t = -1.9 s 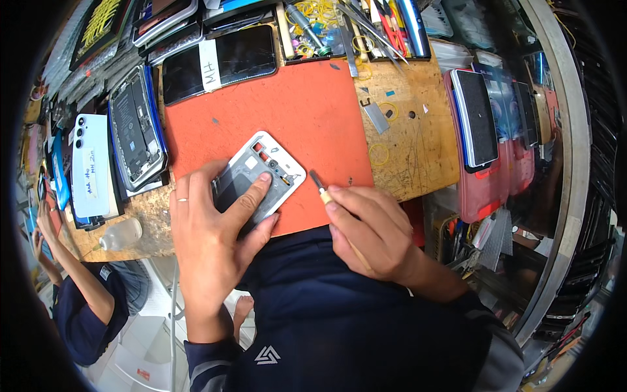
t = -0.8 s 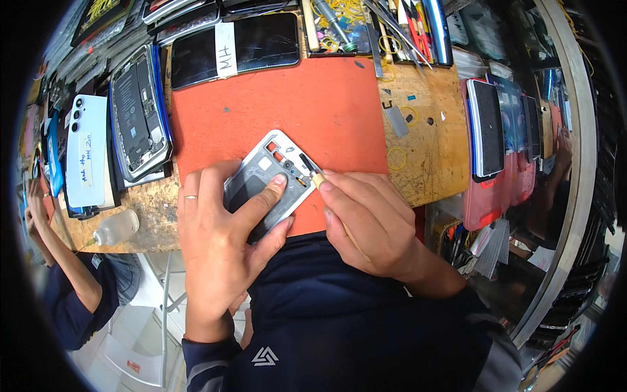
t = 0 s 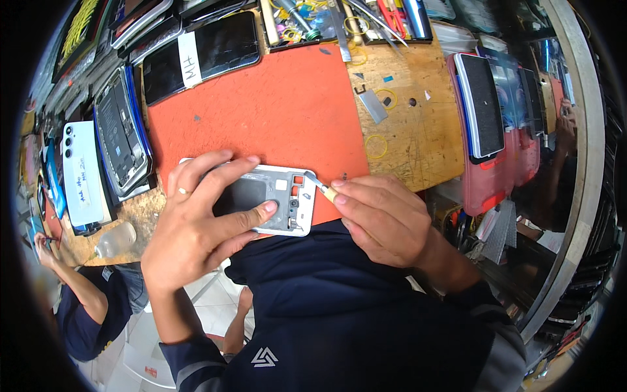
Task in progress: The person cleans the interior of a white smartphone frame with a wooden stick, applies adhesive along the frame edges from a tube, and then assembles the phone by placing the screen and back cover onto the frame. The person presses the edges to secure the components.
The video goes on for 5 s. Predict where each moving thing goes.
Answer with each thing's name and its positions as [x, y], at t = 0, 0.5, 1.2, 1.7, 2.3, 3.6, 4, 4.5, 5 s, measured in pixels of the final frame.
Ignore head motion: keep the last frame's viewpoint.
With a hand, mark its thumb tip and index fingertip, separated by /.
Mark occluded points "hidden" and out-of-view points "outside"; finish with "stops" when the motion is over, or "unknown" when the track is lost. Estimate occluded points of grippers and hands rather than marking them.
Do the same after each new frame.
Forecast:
white smartphone frame: [247, 198] [247, 194] [254, 190] [254, 193] [262, 189] [252, 191] stops
wooden-handled scraper: [341, 203] [296, 195] [270, 196] [244, 177] [192, 133] [369, 218] [364, 202] [343, 120] [323, 116]
left hand: [247, 240]/[270, 204] [281, 256]/[279, 210] [274, 255]/[283, 216] [275, 258]/[283, 221] [279, 253]/[286, 229] [183, 231]/[129, 206] [233, 231]/[153, 185] [242, 226]/[158, 176] [242, 227]/[160, 171]
right hand: [347, 216]/[341, 194] [303, 201]/[285, 181] [281, 196]/[252, 172] [254, 186]/[229, 163] [211, 160]/[192, 158] [375, 227]/[367, 212] [371, 213]/[359, 201] [356, 133]/[335, 127] [335, 130]/[313, 127]

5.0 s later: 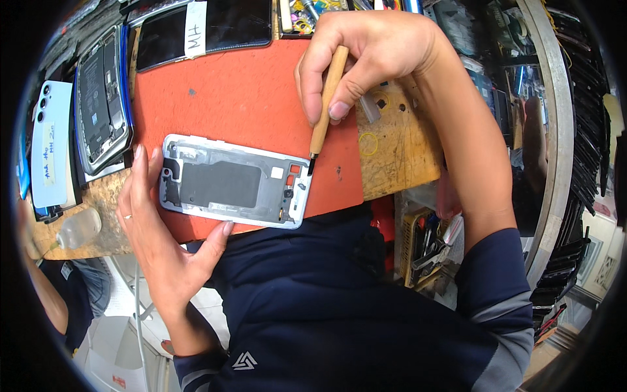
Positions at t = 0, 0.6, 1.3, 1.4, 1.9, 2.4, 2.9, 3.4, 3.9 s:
wooden-handled scraper: [326, 108] [338, 185] [350, 224] [337, 228] [298, 232] [225, 225] [199, 229] [373, 129] [334, 99]
left hand: [222, 220]/[139, 147] [221, 221]/[146, 148] [222, 223]/[130, 151] [223, 223]/[130, 151] [214, 218]/[106, 163] [213, 217]/[105, 162] [215, 216]/[111, 159] [172, 221]/[134, 186] [146, 239]/[144, 233]
right hand: [335, 123]/[312, 118] [351, 193]/[333, 188] [357, 234]/[346, 221] [345, 239]/[335, 225] [312, 237]/[299, 221] [244, 232]/[225, 216] [215, 242]/[206, 229] [384, 146]/[385, 123] [333, 160]/[326, 136]

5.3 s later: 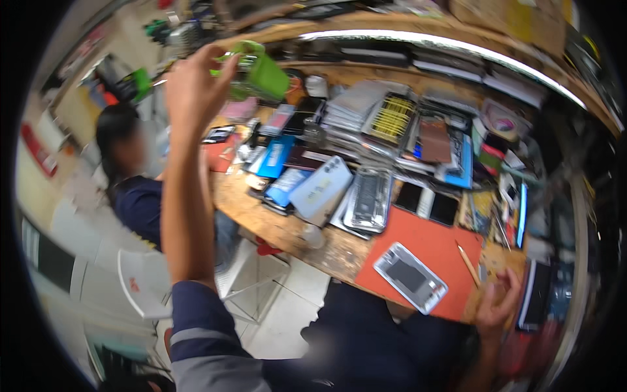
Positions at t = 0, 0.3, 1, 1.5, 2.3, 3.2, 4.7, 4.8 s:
green and white toothbrush: hidden hidden [407, 276] [412, 264] [449, 315] [472, 318] [453, 290] [431, 278]
left hand: [218, 57]/[212, 47] [238, 118]/[238, 103] [351, 268]/[346, 275] [388, 328]/[395, 313] [354, 271]/[392, 230] [327, 265]/[330, 263] [402, 299]/[412, 284] [402, 302]/[412, 285]
right hand: [492, 286]/[506, 269] [485, 293]/[503, 274] [422, 297]/[416, 277] [415, 293]/[413, 273] [462, 321]/[455, 311] [480, 312]/[469, 302] [467, 307]/[464, 290] [451, 298]/[448, 282]

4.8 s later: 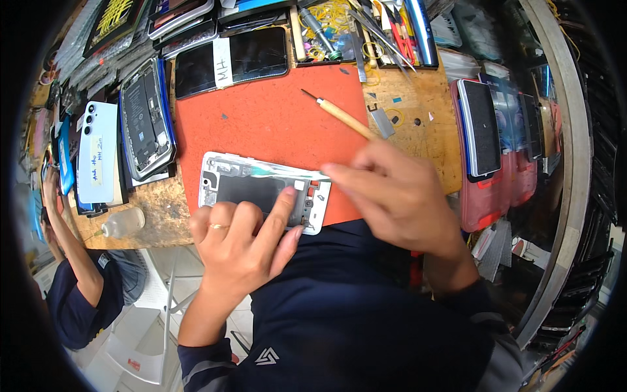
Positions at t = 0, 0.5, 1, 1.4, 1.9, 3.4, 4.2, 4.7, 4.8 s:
green and white toothbrush: [302, 174] [387, 197] [331, 163] [262, 150] [366, 220] [390, 228] [380, 153] [113, 278] hidden
left hand: [285, 224]/[282, 197] [289, 222]/[290, 192] [301, 232]/[292, 194] [297, 233]/[281, 209] [288, 234]/[270, 212] [182, 238]/[185, 235] [280, 224]/[234, 166] [111, 315]/[95, 288] unknown
right hand: [354, 187]/[333, 170] [426, 205]/[410, 188] [382, 169]/[352, 153] [330, 162]/[299, 145] [393, 243]/[374, 234] [413, 231]/[392, 216] [365, 178]/[357, 162] [293, 262]/[280, 191] [308, 237]/[300, 165]

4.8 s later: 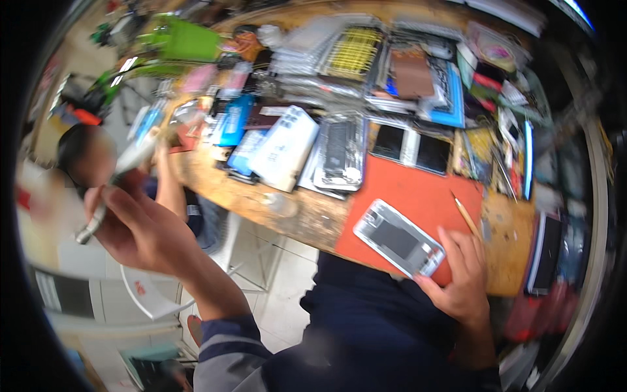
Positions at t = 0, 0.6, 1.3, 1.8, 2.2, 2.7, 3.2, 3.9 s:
left hand: [108, 200]/[105, 180] [122, 70]/[119, 64] [397, 307]/[413, 282] [414, 289]/[425, 257] [400, 300]/[411, 290] [338, 205]/[339, 198] [332, 212]/[336, 209] [375, 244]/[379, 237]
right hand: [409, 286]/[433, 235] [386, 288]/[409, 239] [468, 259]/[484, 228] [480, 233]/[480, 215] [480, 253]/[477, 245] [472, 243]/[456, 216] [510, 91]/[516, 84] [474, 225]/[472, 216]

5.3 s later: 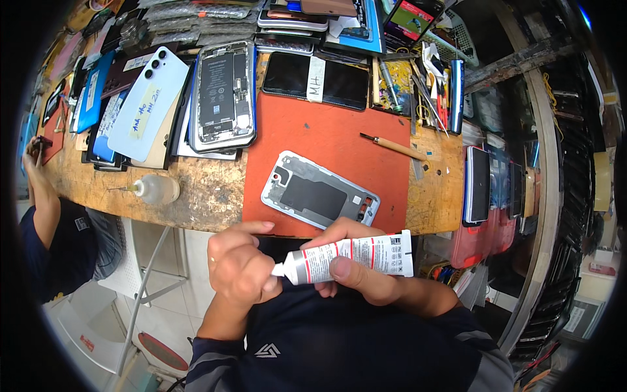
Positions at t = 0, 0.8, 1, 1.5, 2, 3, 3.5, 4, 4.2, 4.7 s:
white smartphone frame: [319, 195] [317, 197] [315, 198] [313, 197] stops
white and red adhesive tube: [345, 260] [346, 174] [346, 175] [341, 184] [336, 191] [338, 192] [326, 209] [322, 211] [323, 209] [344, 216]
small white tube cap: hidden [313, 250] [315, 251] [314, 251] [315, 251] [316, 249] [316, 252] [314, 258] [313, 256] [259, 276]
left hand: [284, 258]/[271, 251] [312, 247]/[308, 242] [312, 247]/[308, 242] [310, 248]/[308, 242] [308, 249]/[307, 240] [309, 244]/[309, 243] [313, 247]/[308, 244] [317, 254]/[306, 245] [316, 253]/[306, 244] [268, 286]/[260, 262]
right hand: [329, 255]/[303, 248] [322, 159]/[316, 152] [318, 162]/[315, 153] [311, 172]/[309, 159] [305, 184]/[303, 166] [304, 184]/[303, 167] [297, 202]/[293, 184] [294, 204]/[289, 189] [296, 203]/[290, 192] [318, 207]/[315, 201]

